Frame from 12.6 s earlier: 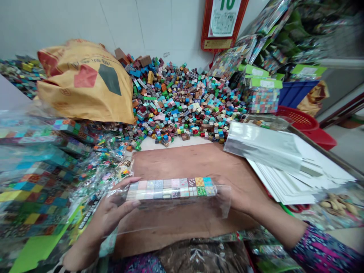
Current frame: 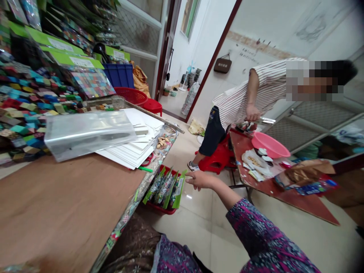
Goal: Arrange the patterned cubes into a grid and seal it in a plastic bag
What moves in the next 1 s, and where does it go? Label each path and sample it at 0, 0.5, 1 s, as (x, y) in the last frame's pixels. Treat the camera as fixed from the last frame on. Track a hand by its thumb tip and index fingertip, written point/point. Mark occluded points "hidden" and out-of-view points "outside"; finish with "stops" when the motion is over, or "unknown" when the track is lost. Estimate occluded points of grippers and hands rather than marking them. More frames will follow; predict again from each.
right hand: (186, 181)/(183, 177) (163, 223)/(154, 219) (70, 253)/(59, 249)

